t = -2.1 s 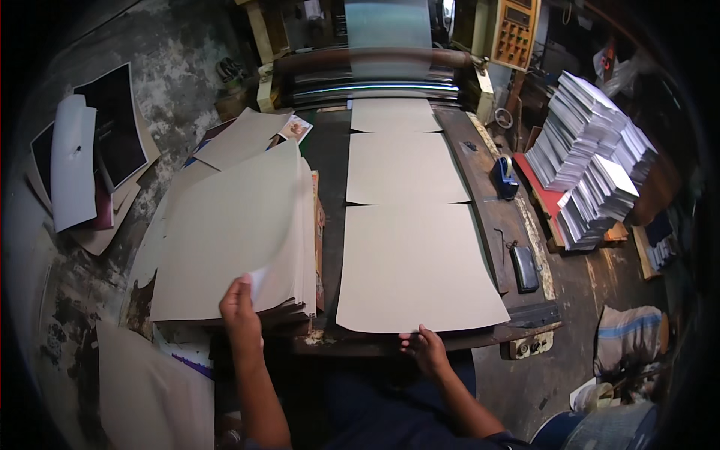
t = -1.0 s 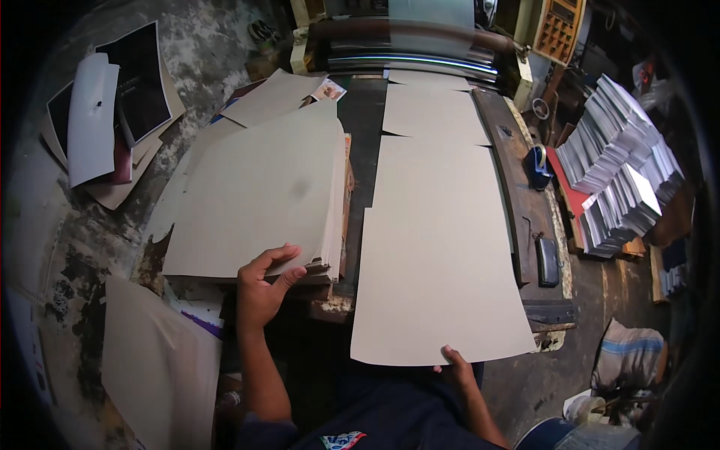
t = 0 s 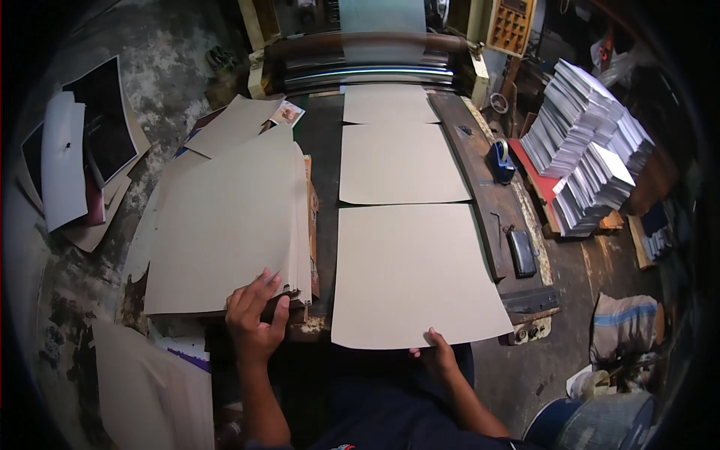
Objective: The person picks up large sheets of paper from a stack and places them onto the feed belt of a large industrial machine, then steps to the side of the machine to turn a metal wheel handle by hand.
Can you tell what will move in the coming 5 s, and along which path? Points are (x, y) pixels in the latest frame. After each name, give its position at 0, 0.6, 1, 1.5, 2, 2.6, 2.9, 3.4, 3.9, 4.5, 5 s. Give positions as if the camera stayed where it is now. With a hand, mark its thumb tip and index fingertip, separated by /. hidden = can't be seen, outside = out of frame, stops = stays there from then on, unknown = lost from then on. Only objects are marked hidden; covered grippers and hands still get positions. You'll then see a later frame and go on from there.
large beige paper sheet: (414, 270) (417, 179) stops
large beige paper sheet: (225, 225) (304, 214) (405, 273) (420, 293) (436, 308) (444, 293) (437, 269) (416, 227) (378, 108) stops
large beige paper sheet: hidden hidden hidden hidden hidden hidden hidden (409, 286) (409, 290) (413, 301) (407, 265)
left hand: (277, 296)/(275, 279) (308, 331)/(313, 328) (337, 354)/(353, 348) (272, 308)/(302, 327) (282, 319)/(309, 346) (296, 331)/(323, 353) (315, 321)/(337, 338) outside/(500, 413) outside/(300, 444) (289, 284)/(275, 248) (269, 260)/(269, 254)
right hand: (432, 328)/(419, 333) (452, 305)/(431, 299) (451, 323)/(437, 319) (401, 365)/(385, 366) (419, 374)/(404, 373) (427, 350)/(412, 349) (425, 327)/(412, 326) (427, 325)/(414, 329) (425, 346)/(411, 353) (426, 369)/(411, 371) (430, 323)/(411, 329)

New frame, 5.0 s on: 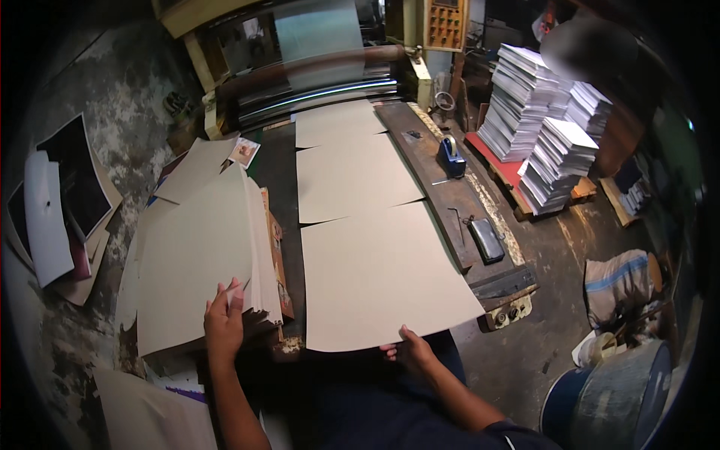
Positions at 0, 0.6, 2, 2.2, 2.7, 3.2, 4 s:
large beige paper sheet: (382, 276) (328, 202) stops
large beige paper sheet: (193, 256) (310, 243) (375, 307) (379, 304) (380, 263) (337, 117) (337, 117)
left hand: (236, 291)/(237, 286) (251, 362)/(269, 341) (300, 378)/(293, 363) (297, 368)/(294, 359) (305, 320)/(294, 315) (352, 184)/(334, 181) (436, 131)/(435, 129)
right hand: (404, 325)/(388, 335) (415, 314)/(390, 305) (537, 361)/(534, 364) (551, 335)/(549, 339) (546, 288)/(541, 293) (557, 243)/(556, 249) (438, 128)/(441, 131)

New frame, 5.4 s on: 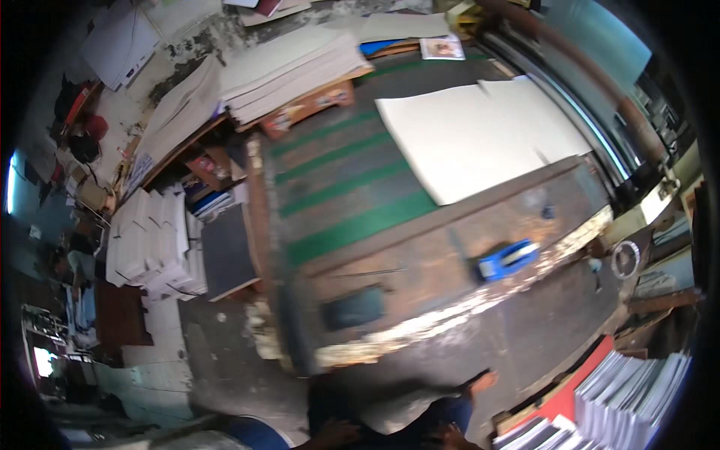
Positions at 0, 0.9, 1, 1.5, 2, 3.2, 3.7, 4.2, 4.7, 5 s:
large beige paper sheet: (281, 62) (281, 62) (281, 62) (281, 62) (256, 42) (463, 104) (295, 14) stops
large beige paper sheet: hidden hidden hidden hidden hidden (286, 43) (238, 25) (289, 89) (296, 72) (152, 46)
left hand: (352, 438)/(362, 430) (262, 49)/(260, 38) (259, 54)/(256, 43) (278, 89)/(285, 67) (262, 65)/(261, 70) (219, 94)/(233, 94) (217, 89)/(225, 83) (224, 104)/(245, 88) (238, 79)/(250, 86) (226, 66)/(232, 77)
right hand: (426, 447)/(424, 436) (290, 335)/(293, 338) (287, 329)/(291, 332) (252, 302)/(255, 307) (266, 123)/(272, 131) (451, 140)/(447, 139) (320, 84)/(324, 84) (330, 148)/(330, 150) (396, 141)/(397, 145) (342, 110)/(349, 112)

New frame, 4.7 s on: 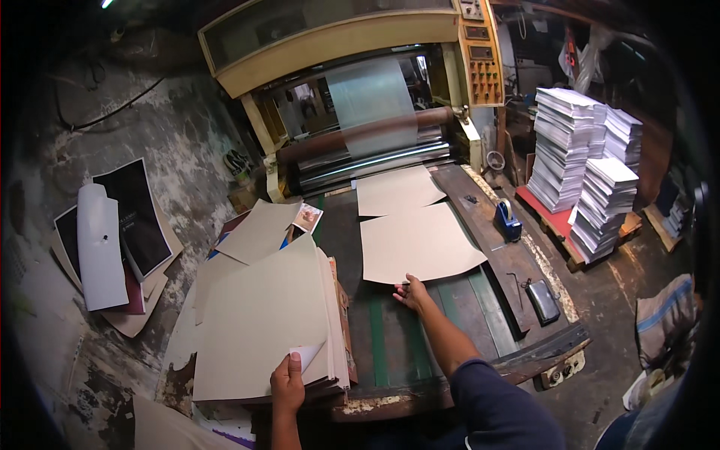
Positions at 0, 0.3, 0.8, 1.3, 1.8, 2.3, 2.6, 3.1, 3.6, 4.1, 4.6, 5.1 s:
large beige paper sheet: (416, 242) (390, 241) (390, 241) (390, 241) (390, 241) (390, 241) (390, 241) (390, 241) hidden hidden hidden hidden
large beige paper sheet: (261, 317) (254, 299) (423, 311) (433, 287) (402, 232) stops
large beige paper sheet: hidden hidden (258, 325) (259, 322) (362, 308) (442, 365) (443, 353) (423, 323) (423, 323) (423, 323) (423, 323) (431, 255)
large beige paper sheet: hidden hidden hidden hidden (259, 326) (259, 326) (259, 326) (259, 322) (254, 355) (257, 357) (434, 359) (454, 361)
left hand: (293, 354)/(300, 355) (262, 353)/(281, 361) (345, 385)/(318, 339) (289, 347)/(304, 349) (350, 398)/(356, 400) (323, 356)/(312, 332) (322, 370)/(316, 344) (288, 346)/(301, 341) (316, 350)/(309, 344) (296, 356)/(303, 364) (336, 367)/(332, 344) (391, 266)/(371, 259)
right hand: (407, 274)/(402, 280) (395, 279)/(385, 285) (418, 358)/(416, 364) (425, 327)/(418, 334) (442, 343)/(418, 345) (443, 419)/(437, 422) (447, 405)/(435, 413) (460, 424)/(456, 415) (494, 439)/(497, 437) (463, 400)/(460, 401) (454, 394)/(445, 401) (447, 417)/(433, 425)

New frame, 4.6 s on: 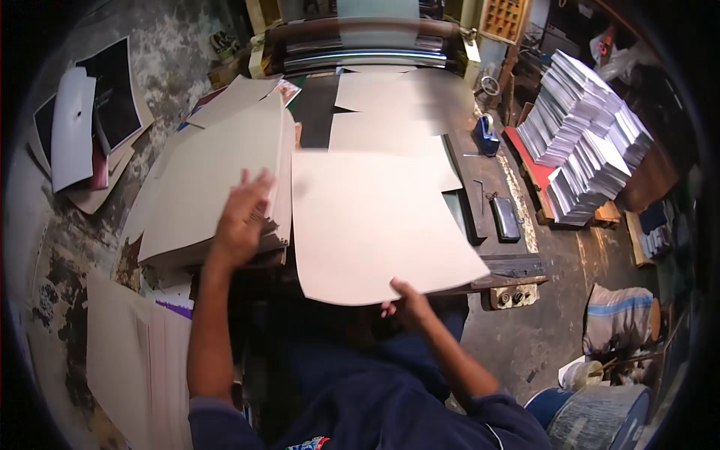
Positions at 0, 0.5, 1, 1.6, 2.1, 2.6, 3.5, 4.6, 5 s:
large beige paper sheet: (388, 133) (397, 130) (384, 123) (384, 90) (384, 90) (384, 90) (384, 90) (384, 90) hidden
large beige paper sheet: (377, 225) (407, 223) (409, 137) (338, 33) stops
large beige paper sheet: (208, 180) (208, 180) (208, 180) (208, 180) (208, 180) (214, 163) (383, 226) (364, 97) (364, 97)
large beige paper sheet: hidden hidden hidden hidden hidden hidden (209, 166) (200, 159) (306, 127)
left hand: (268, 203)/(271, 183) (352, 133)/(333, 125) (339, 129)/(321, 136) (284, 66)/(284, 51) (245, 220)/(245, 196) (194, 205)/(206, 210) (254, 230)/(245, 212) (202, 201)/(215, 206) (276, 238)/(278, 235)
right hand: (395, 279)/(384, 287) (385, 306)/(369, 315) (385, 282)/(369, 292) (385, 248)/(384, 245) (290, 307)/(248, 264) (385, 228)/(371, 229) (383, 296)/(371, 304) (398, 234)/(392, 232) (406, 219)/(381, 219)

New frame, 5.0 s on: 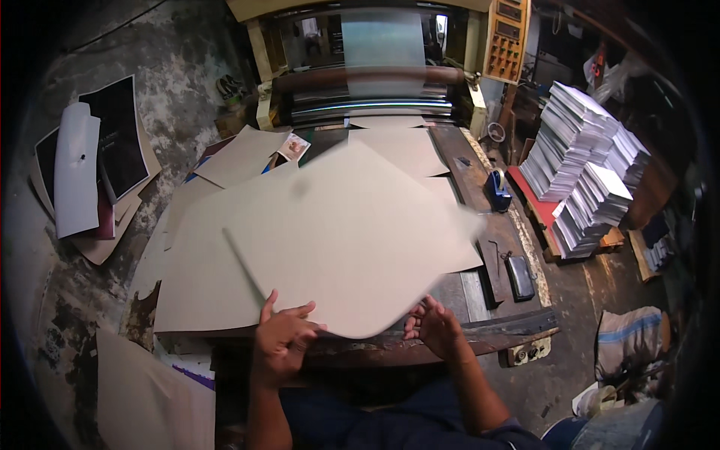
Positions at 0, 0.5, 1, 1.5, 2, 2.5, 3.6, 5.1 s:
large beige paper sheet: (349, 236) (413, 307) (413, 286) (399, 214) stops
large beige paper sheet: (200, 276) (200, 276) (235, 243) (253, 239) (406, 291) (419, 332) (406, 291) (419, 228)
left hand: (315, 336)/(314, 329) (292, 318)/(279, 292) (266, 293)/(272, 299) (269, 306)/(279, 314) (329, 353)/(319, 327) (277, 307)/(271, 293) (273, 291)/(266, 288) (255, 294)/(264, 294)
right hand: (436, 304)/(410, 301) (411, 368)/(400, 373) (423, 347)/(404, 353) (431, 340)/(421, 338) (432, 349)/(422, 353) (423, 395)/(410, 400) (425, 351)/(411, 357) (362, 267)/(367, 236)

